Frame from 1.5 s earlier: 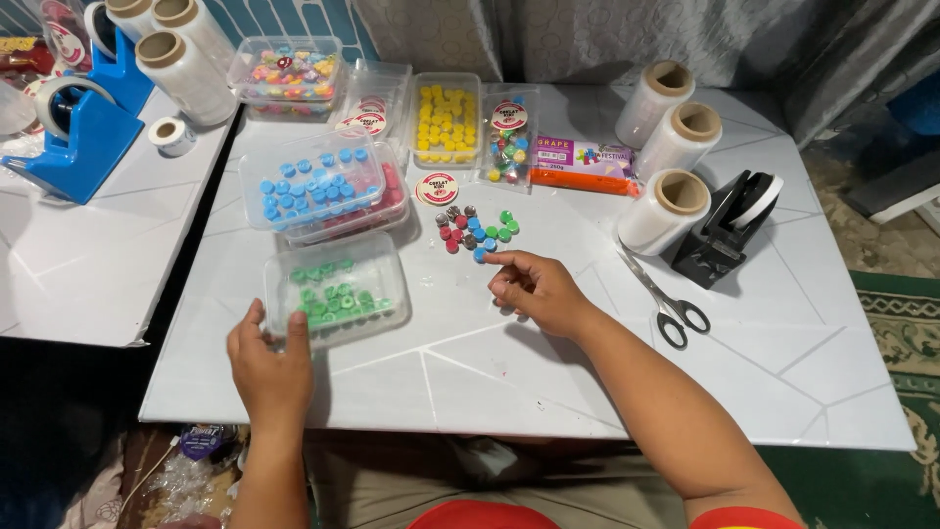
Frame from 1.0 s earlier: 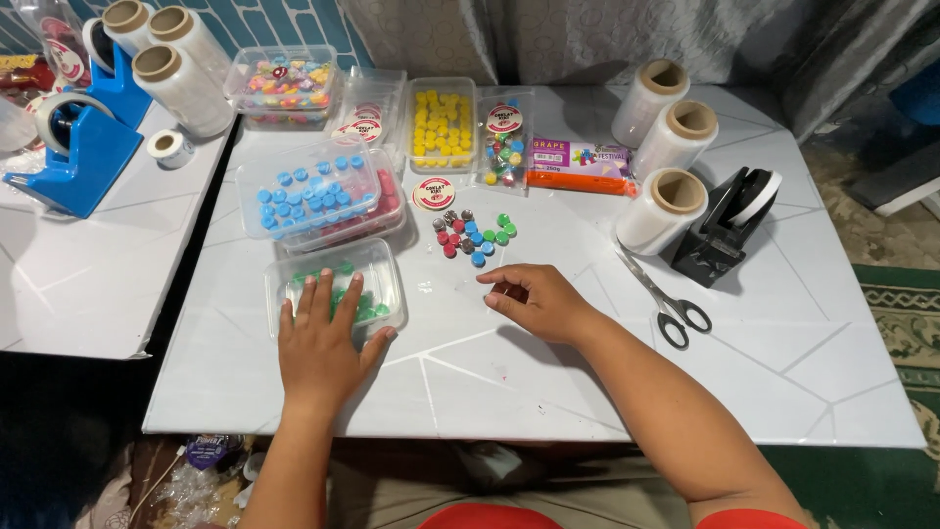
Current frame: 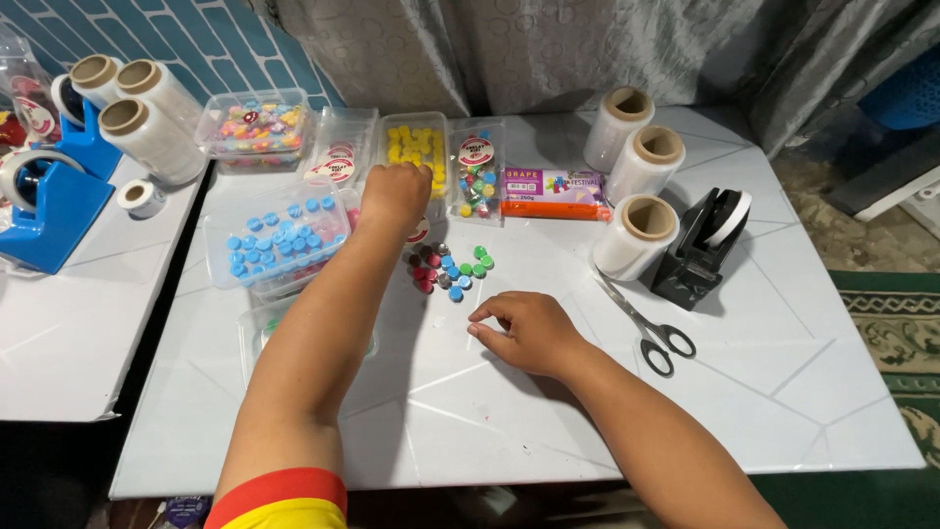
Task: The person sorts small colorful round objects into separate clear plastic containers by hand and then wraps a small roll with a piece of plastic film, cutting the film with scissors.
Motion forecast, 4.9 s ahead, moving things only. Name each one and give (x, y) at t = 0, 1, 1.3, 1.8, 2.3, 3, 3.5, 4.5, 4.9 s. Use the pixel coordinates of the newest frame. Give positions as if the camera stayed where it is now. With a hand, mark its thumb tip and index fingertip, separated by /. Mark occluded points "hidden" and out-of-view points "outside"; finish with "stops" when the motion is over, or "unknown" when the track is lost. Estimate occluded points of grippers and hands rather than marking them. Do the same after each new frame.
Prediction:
clear container of yellow candies: (416, 156) (415, 258) (434, 387) (484, 407) (490, 399) (468, 392) (467, 388) (457, 389) (456, 392)
clear plastic lid: (414, 150) (415, 252) (436, 380) (486, 400) (492, 392) (477, 386) stops
left hand: (407, 215)/(413, 183) (358, 313)/(366, 328) (364, 399)/(371, 420) (426, 391)/(429, 398) (482, 347)/(476, 329) (471, 335)/(469, 333) (470, 337)/(471, 335) (478, 335)/(478, 333) (486, 341)/(481, 340)
right hand: (478, 324)/(475, 322) (520, 279)/(514, 271) (522, 278)/(498, 283) (502, 326)/(523, 338) (489, 310)/(513, 330) (490, 303)/(515, 318) (512, 301)/(534, 327) (525, 302)/(534, 337) (517, 330)/(532, 347)

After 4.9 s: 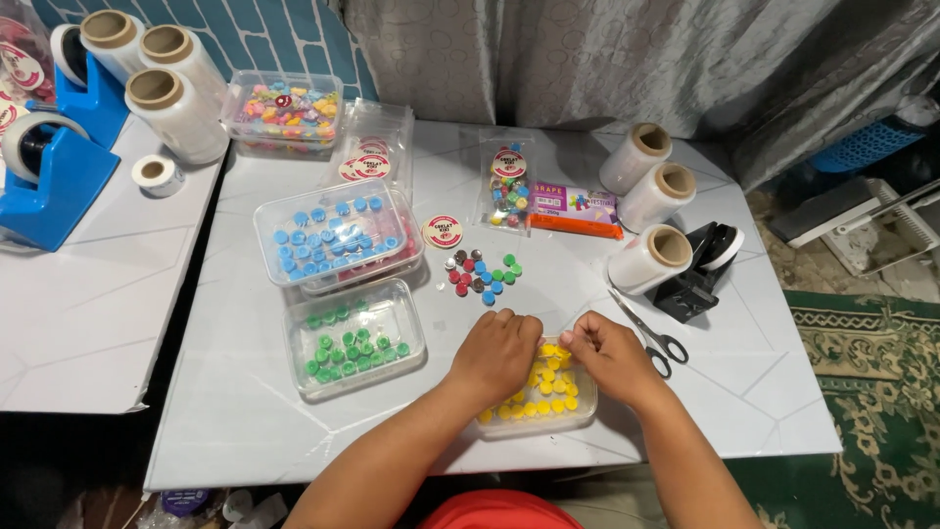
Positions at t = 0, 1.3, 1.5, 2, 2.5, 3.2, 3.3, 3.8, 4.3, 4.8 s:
clear plastic lid: (533, 384) (531, 398) (534, 398) (552, 432) (413, 415) (361, 337) stops
left hand: (538, 341)/(528, 339) (551, 356)/(531, 354) (562, 355)/(542, 359) (589, 432)/(544, 418) (452, 389)/(448, 398) (385, 381)/(383, 360) (410, 394)/(408, 371) (481, 430)/(471, 424) (483, 432)/(472, 425) (487, 435)/(475, 422)
right hand: (565, 333)/(575, 348) (566, 362)/(562, 357) (554, 375)/(559, 362) (573, 370)/(561, 363) (573, 371)/(561, 364) (573, 374)/(562, 363) (572, 375)/(561, 366) (567, 362)/(568, 355) (561, 317)/(563, 319) (567, 311)/(571, 320)

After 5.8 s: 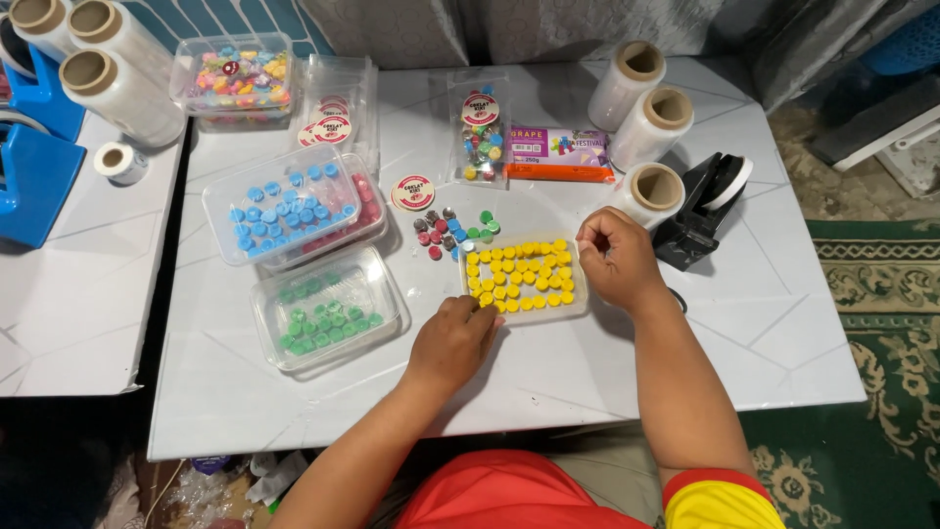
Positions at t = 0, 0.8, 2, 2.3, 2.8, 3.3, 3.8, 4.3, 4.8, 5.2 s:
clear container of yellow candies: (523, 279) (455, 319) (325, 307) stops
small clear plastic film piece: (582, 253) (607, 250) (539, 297) (539, 294) (537, 290) (532, 293) (516, 285) (527, 275) (519, 276) (516, 276)
left hand: (493, 323)/(490, 313) (399, 380)/(405, 371) (510, 326)/(486, 268) (528, 299)/(521, 262) (528, 305)/(520, 260) (512, 284)/(515, 257) (502, 277)/(502, 251) (489, 259)/(529, 263) (503, 270)/(509, 268) (496, 273)/(502, 272)
right hand: (583, 240)/(589, 247) (621, 232)/(624, 239) (542, 288)/(551, 292) (544, 285)/(550, 293) (542, 278)/(549, 289) (544, 278)/(545, 284) (519, 284)/(523, 248) (526, 272)/(534, 245) (526, 273)/(533, 247) (536, 249)/(539, 241)

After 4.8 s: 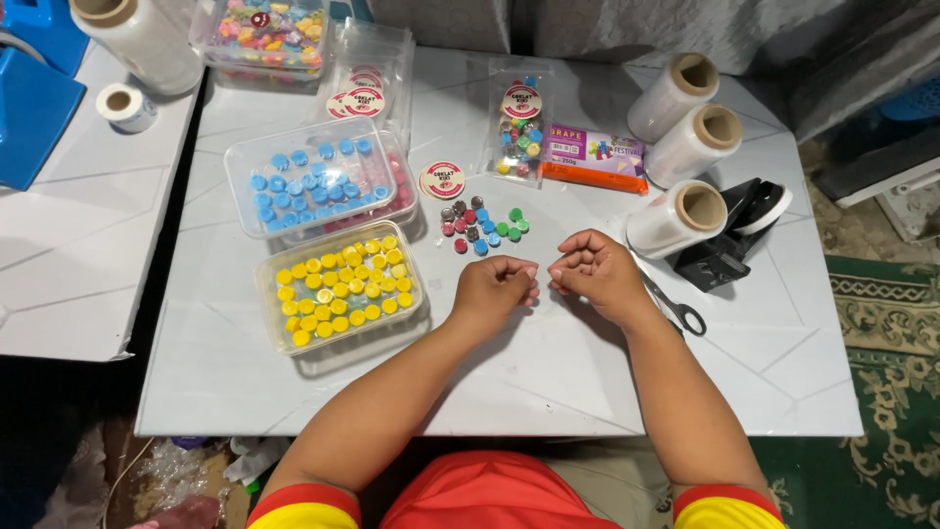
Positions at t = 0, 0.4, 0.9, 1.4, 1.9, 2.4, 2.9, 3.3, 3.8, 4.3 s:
small clear plastic film piece: (542, 279) (539, 279) (532, 279) (524, 284) (525, 293) (525, 293) (525, 293) (525, 293) (525, 290) (514, 287)
round yellow candy: hidden hidden hidden hidden hidden (385, 270) (439, 287) (538, 295) (550, 274) (518, 288)
left hand: (532, 273)/(537, 271) (524, 275)/(528, 274) (514, 281)/(511, 261) (522, 292)/(505, 253) (392, 279)/(379, 266) (399, 275)/(380, 266) (437, 299)/(423, 286) (540, 306)/(525, 287) (504, 296)/(497, 286) (494, 275)/(494, 262)
right hand: (553, 277)/(562, 252) (567, 254)/(571, 247) (559, 252)/(557, 245) (538, 287)/(550, 271) (552, 284)/(564, 269) (557, 282)/(565, 268) (557, 282)/(563, 270) (542, 286)/(540, 273) (557, 273)/(549, 263) (525, 285)/(517, 280)

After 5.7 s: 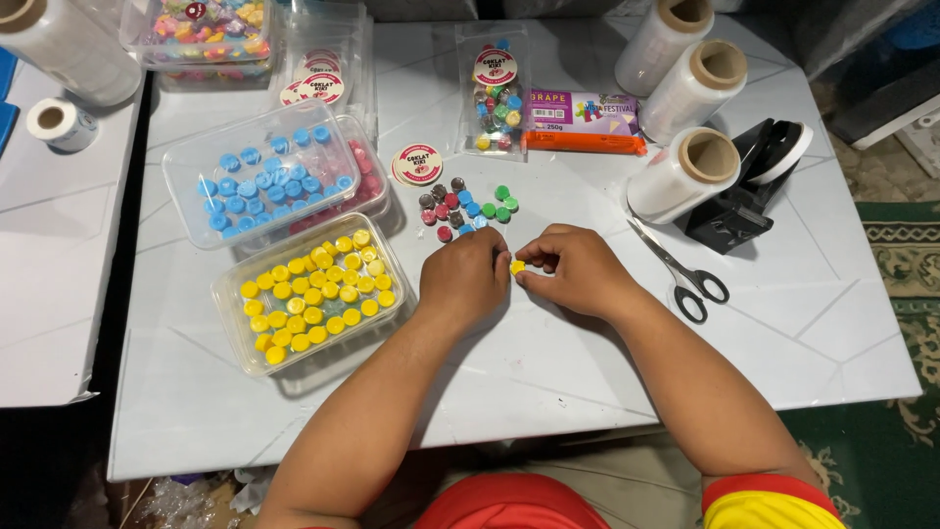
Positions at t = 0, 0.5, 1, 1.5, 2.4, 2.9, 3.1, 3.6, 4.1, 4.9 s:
small clear plastic film piece: (517, 272) (518, 272) (518, 269) (520, 265) (519, 262) (521, 258) (526, 257) (532, 261) (534, 262) (520, 269)
left hand: (502, 257)/(496, 253) (500, 252)/(498, 258) (505, 258)/(501, 252) (509, 254)/(504, 259) (506, 258)/(497, 246) (508, 266)/(509, 261) (511, 271)/(512, 271) (515, 277)/(521, 286) (523, 282)/(532, 288) (523, 289)/(532, 285)
right hand: (525, 276)/(524, 259) (528, 266)/(527, 256) (532, 265)/(530, 258) (532, 268)/(531, 259) (530, 267)/(526, 251) (527, 268)/(530, 253) (526, 268)/(531, 252) (526, 269)/(535, 253) (543, 254)/(527, 245) (535, 266)/(524, 267)

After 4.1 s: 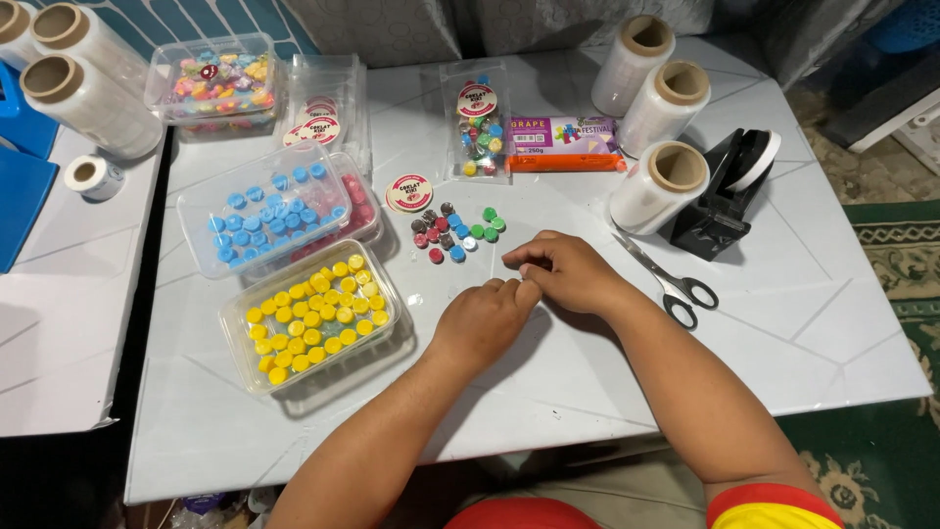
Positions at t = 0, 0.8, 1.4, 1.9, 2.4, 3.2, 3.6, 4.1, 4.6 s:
small clear plastic film piece: (520, 276) (506, 285) (505, 289) (506, 288) (505, 287) (518, 291) (521, 289) (513, 270) (506, 264)
round yellow candy: hidden (507, 283) (508, 286) (507, 286) (506, 286) (522, 289) (521, 289) (513, 268) (504, 261)
left hand: (508, 295)/(516, 300) (510, 303)/(518, 298) (511, 343)/(514, 331) (513, 351)/(512, 340) (517, 355)/(516, 343) (502, 277)/(509, 283) (512, 292)/(516, 293) (503, 276)/(507, 277) (494, 267)/(499, 266)
right hand: (526, 268)/(511, 261) (520, 280)/(511, 282) (508, 278)/(509, 279) (511, 280)/(510, 280) (511, 283)/(507, 278) (521, 284)/(522, 259) (523, 287)/(522, 259) (519, 273)/(519, 273) (518, 260)/(514, 260)

